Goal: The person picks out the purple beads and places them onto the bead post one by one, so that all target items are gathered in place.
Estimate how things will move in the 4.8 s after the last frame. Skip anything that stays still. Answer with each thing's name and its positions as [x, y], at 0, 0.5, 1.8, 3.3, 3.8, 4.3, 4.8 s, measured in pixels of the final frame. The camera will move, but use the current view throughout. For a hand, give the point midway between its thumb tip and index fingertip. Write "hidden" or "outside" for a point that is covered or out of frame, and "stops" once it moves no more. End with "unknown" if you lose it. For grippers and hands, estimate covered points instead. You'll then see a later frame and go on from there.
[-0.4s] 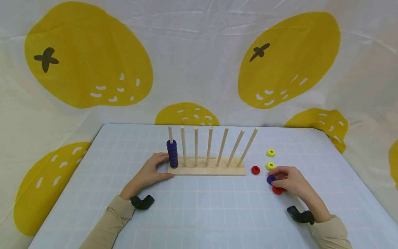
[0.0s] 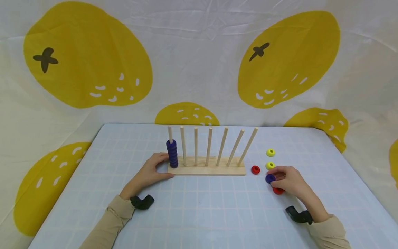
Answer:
purple bead: [270, 178] [272, 176] [275, 164] [262, 135] [247, 127] [229, 119] [213, 114]
right hand: [271, 181] [272, 178] [274, 164] [263, 135] [247, 128] [229, 121] [211, 115]

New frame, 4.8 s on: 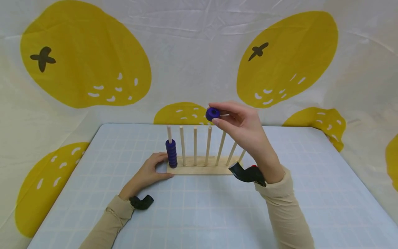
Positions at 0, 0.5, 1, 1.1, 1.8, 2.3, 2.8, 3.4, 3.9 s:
purple bead: [213, 114] [187, 113] [173, 116] [171, 118] [168, 125] [169, 127] [170, 138] stops
right hand: [211, 115] [185, 114] [169, 118] [167, 119] [164, 126] [165, 127] [168, 125] [178, 124] unknown

